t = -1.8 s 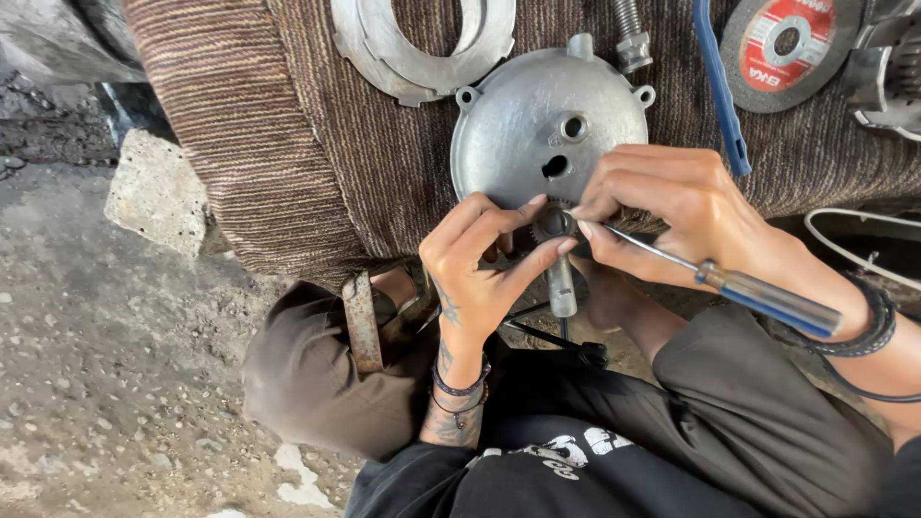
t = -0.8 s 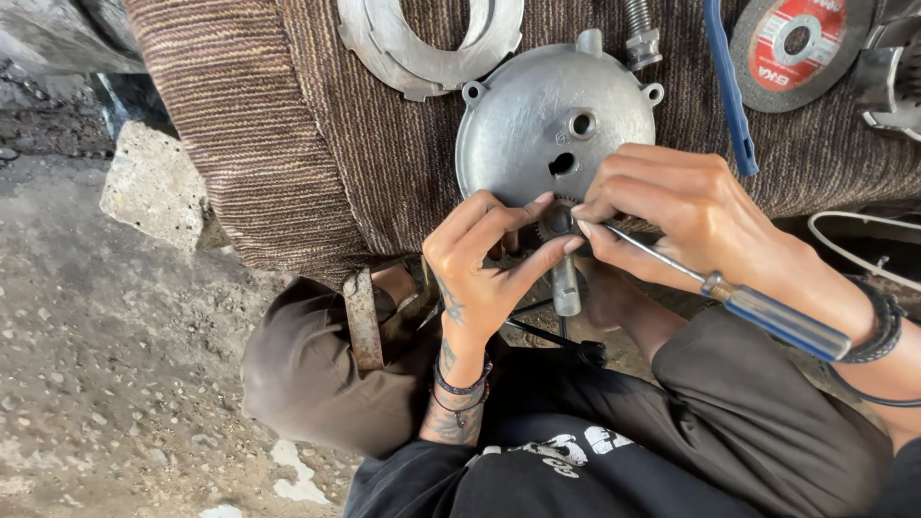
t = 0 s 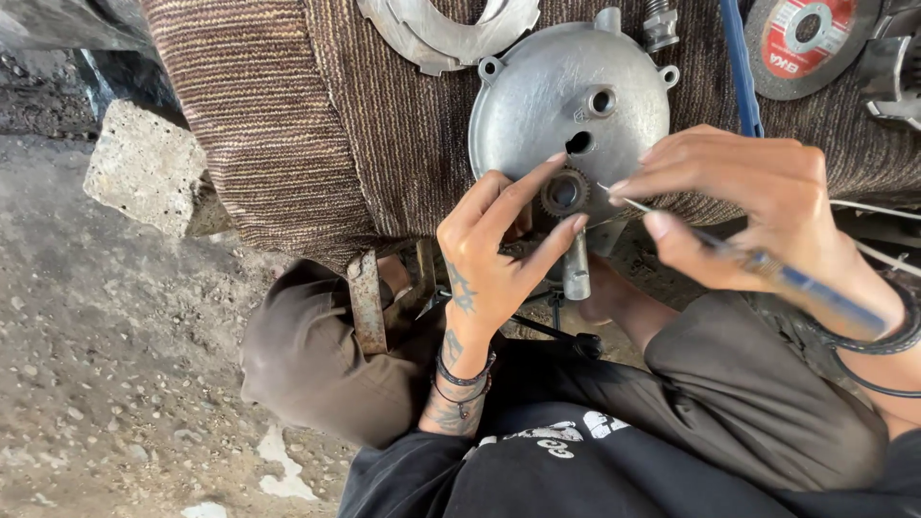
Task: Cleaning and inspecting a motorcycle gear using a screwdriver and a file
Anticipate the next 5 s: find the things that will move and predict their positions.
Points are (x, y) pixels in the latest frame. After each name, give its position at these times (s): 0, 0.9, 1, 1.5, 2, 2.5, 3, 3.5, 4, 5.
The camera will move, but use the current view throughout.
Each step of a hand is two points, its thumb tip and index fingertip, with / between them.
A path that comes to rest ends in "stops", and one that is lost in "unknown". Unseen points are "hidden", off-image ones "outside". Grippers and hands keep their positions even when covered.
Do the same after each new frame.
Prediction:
small metal gear: (564, 191) (563, 199) (565, 199) (563, 201) (564, 200) (565, 198) (566, 201) (573, 235) (567, 358) (534, 472)
screwdriver with clear blue handle: (751, 260) (707, 270) (708, 274) (708, 262) (721, 249) (736, 242) (727, 237) (839, 166) (798, 46) (651, 27)
left hand: (582, 211)/(555, 154) (580, 212)/(558, 166) (582, 213)/(560, 167) (584, 217)/(560, 167) (580, 215)/(559, 166) (581, 214)/(559, 168) (582, 218)/(562, 169) (599, 260)/(566, 210) (581, 419)/(547, 323) outside/(557, 394)
right hand: (641, 212)/(622, 190) (606, 212)/(624, 218) (611, 219)/(629, 224) (604, 210)/(629, 217) (609, 200)/(610, 189) (622, 195)/(621, 205) (613, 193)/(611, 195) (701, 101)/(713, 95) (720, 44)/outside (726, 61)/outside

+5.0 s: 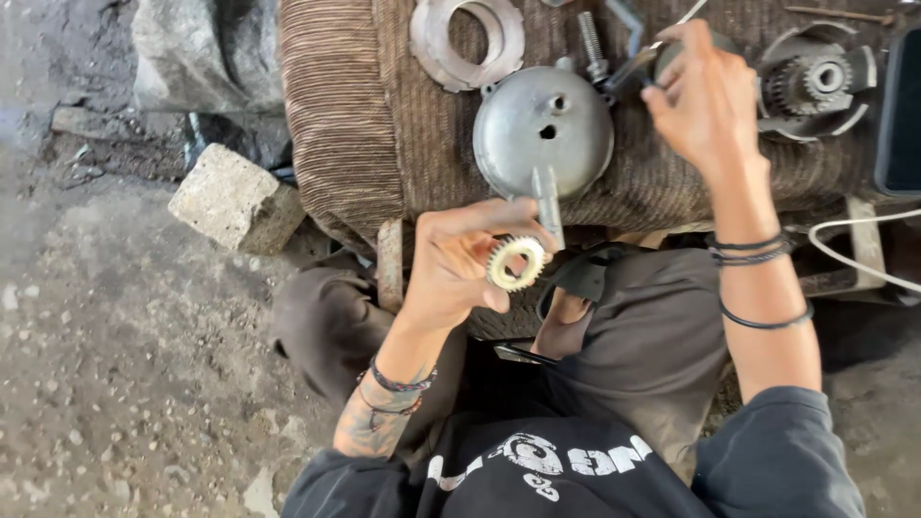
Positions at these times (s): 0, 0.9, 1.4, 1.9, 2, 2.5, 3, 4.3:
small metal gear: (517, 263) (471, 258) (460, 234) (494, 241) (497, 255) stops
small hammer with blue handle: (627, 23) (568, 142) (520, 241) (513, 258) (522, 241) (520, 266) stops
left hand: (498, 304)/(534, 225) (460, 290)/(494, 226) (457, 271)/(473, 203) (507, 281)/(493, 215) (511, 289)/(498, 224) (514, 293)/(506, 229) (506, 278)/(498, 225) (507, 293)/(497, 232)

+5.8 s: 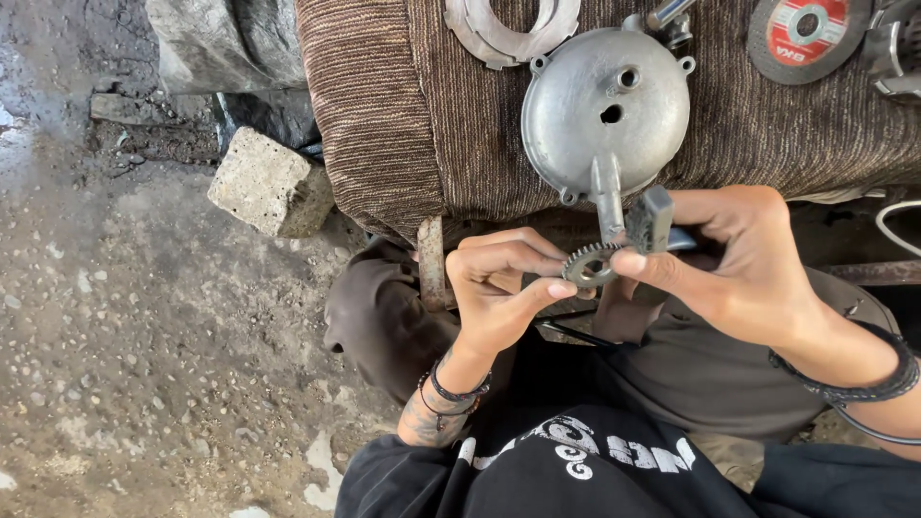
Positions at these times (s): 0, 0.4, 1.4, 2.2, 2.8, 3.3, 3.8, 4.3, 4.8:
small metal gear: (593, 266) (595, 275) (578, 301) (578, 313) (586, 331) (587, 318) (590, 306) (572, 301) (582, 302)
screwdriver with clear blue handle: (669, 13) (669, 13) hidden (762, 414) (751, 427) (754, 410) (757, 388) (774, 375) (769, 375)
small hammer with blue handle: (656, 230) (633, 226) (715, 3) (772, 79) stops
left hand: (578, 283)/(567, 274) (585, 297)/(584, 279) (555, 327)/(550, 313) (570, 351)/(581, 280) (578, 362)/(595, 298) (579, 350)/(595, 287) (579, 335)/(597, 276) (557, 330)/(576, 275) (572, 337)/(577, 281)
right hand: (611, 256)/(644, 283) (602, 256)/(613, 262) outside (663, 362)/(665, 344) (640, 358)/(665, 373) (644, 345)/(667, 360) (646, 338)/(661, 337) (669, 327)/(674, 325) (662, 323)/(667, 323)

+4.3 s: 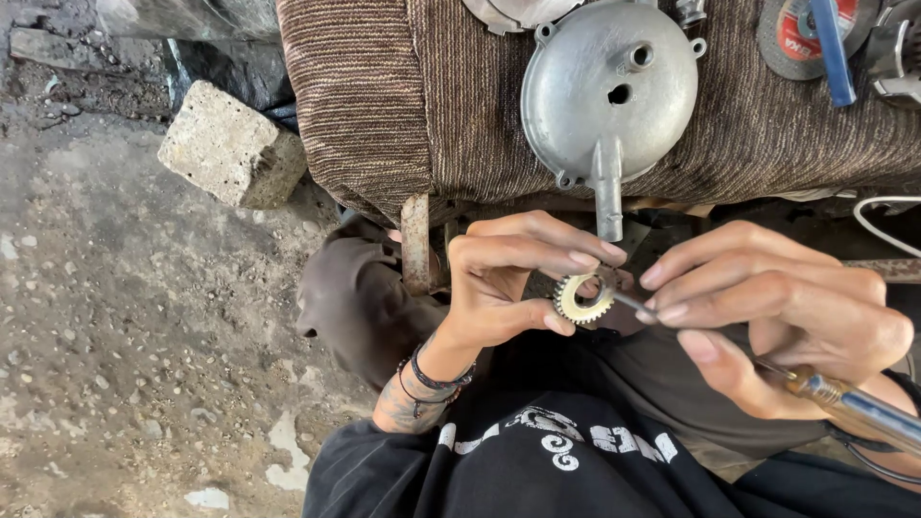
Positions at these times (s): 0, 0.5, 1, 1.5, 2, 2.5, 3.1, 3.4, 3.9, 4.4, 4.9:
small metal gear: (584, 294) (592, 295) (597, 274) (589, 286) (589, 303) (547, 280) (553, 276) (577, 278) (582, 302) (578, 299) (576, 293)
screwdriver with clear blue handle: (806, 383) (801, 383) (815, 387) (768, 408) (765, 411) (754, 420) (740, 414) (750, 411) (761, 396) (773, 373) (775, 373)
left hand: (567, 325)/(589, 265) (580, 332)/(588, 272) (570, 284)/(595, 242) (593, 285)/(596, 256) (586, 299)/(600, 280) (533, 266)/(563, 265) (537, 264)/(562, 258) (571, 282)/(607, 242) (582, 302)/(587, 279) (590, 303)/(578, 274) (591, 293)/(582, 267)
right hand: (684, 325)/(688, 322) (677, 321)/(681, 320) (703, 324)/(687, 307) (625, 345)/(651, 327) (643, 350)/(643, 316) (635, 361)/(643, 338) (625, 351)/(629, 331) (637, 361)/(642, 342) (637, 346)/(635, 339) (648, 339)/(642, 335) (628, 333)/(638, 328)

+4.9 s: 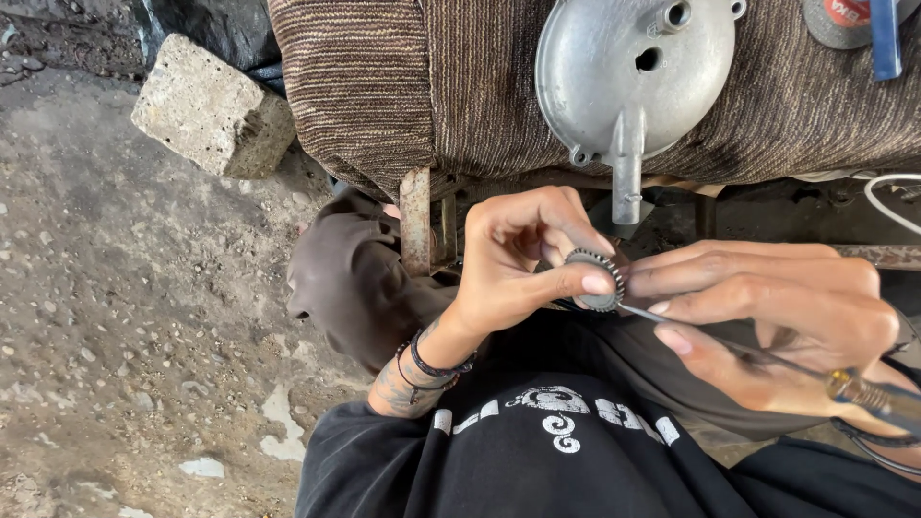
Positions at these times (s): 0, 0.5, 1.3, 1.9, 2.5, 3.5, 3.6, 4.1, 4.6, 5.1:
small metal gear: (594, 279) (592, 280) (611, 290) (599, 253) (598, 271) (589, 280) (592, 283) (598, 290) (596, 290) (601, 300)
screwdriver with clear blue handle: (835, 383) (823, 397) (849, 443) (850, 369) (869, 346) (812, 399) (800, 404) (786, 420) (796, 422) (792, 431)
left hand: (612, 280)/(601, 251) (619, 278)/(603, 257) (637, 285)/(626, 266) (622, 269)/(603, 209) (630, 294)/(606, 263) (617, 307)/(606, 263) (615, 309)/(603, 263) (619, 317)/(613, 265) (618, 314)/(612, 274) (619, 324)/(615, 293)
right hand: (652, 325)/(661, 320) (638, 335)/(644, 318) (663, 366)/(648, 329) (710, 278)/(691, 246) (727, 319)/(702, 282) (708, 369)/(665, 318) (742, 393)/(671, 339) (753, 412)/(664, 350) (753, 414)/(663, 349) (736, 412)/(665, 361)

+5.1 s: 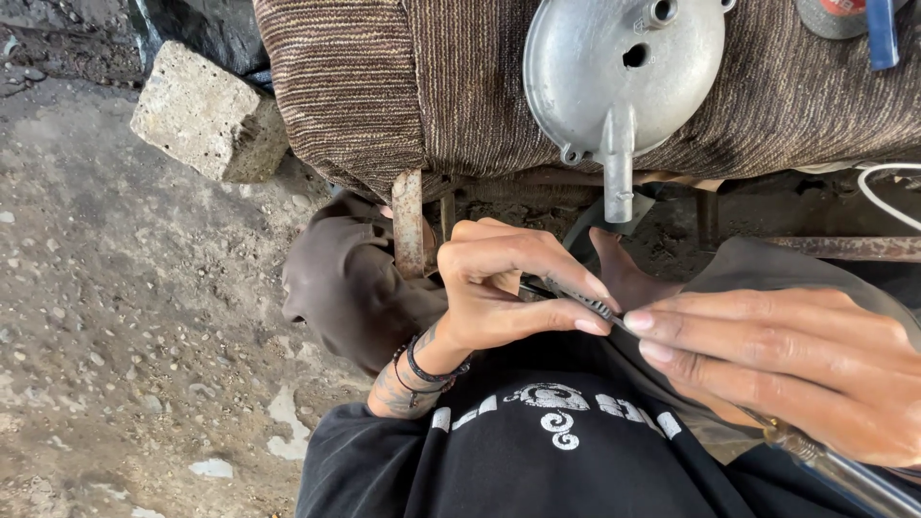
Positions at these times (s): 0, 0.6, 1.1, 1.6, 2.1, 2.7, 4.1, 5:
small metal gear: (587, 302) (590, 304) (596, 307) (596, 313) (597, 314) (579, 290) (658, 282) hidden
screwdriver with clear blue handle: (780, 432) (784, 434) (785, 438) (784, 441) (784, 444) (866, 398) outside outside
small hammer with blue handle: (881, 35) (881, 35) (881, 35) (881, 35) (881, 35) (881, 35) outside outside
left hand: (606, 327)/(601, 295) (609, 324)/(605, 298) (608, 326)/(605, 299) (608, 327)/(605, 301) (603, 337)/(604, 309) (602, 311)/(592, 266) (674, 329)/(702, 216) unknown
right hand: (725, 412)/(653, 363) (716, 414)/(655, 365) (706, 407)/(654, 361) (725, 414)/(657, 365) (725, 424)/(652, 376) (767, 335)/(730, 245) outside outside

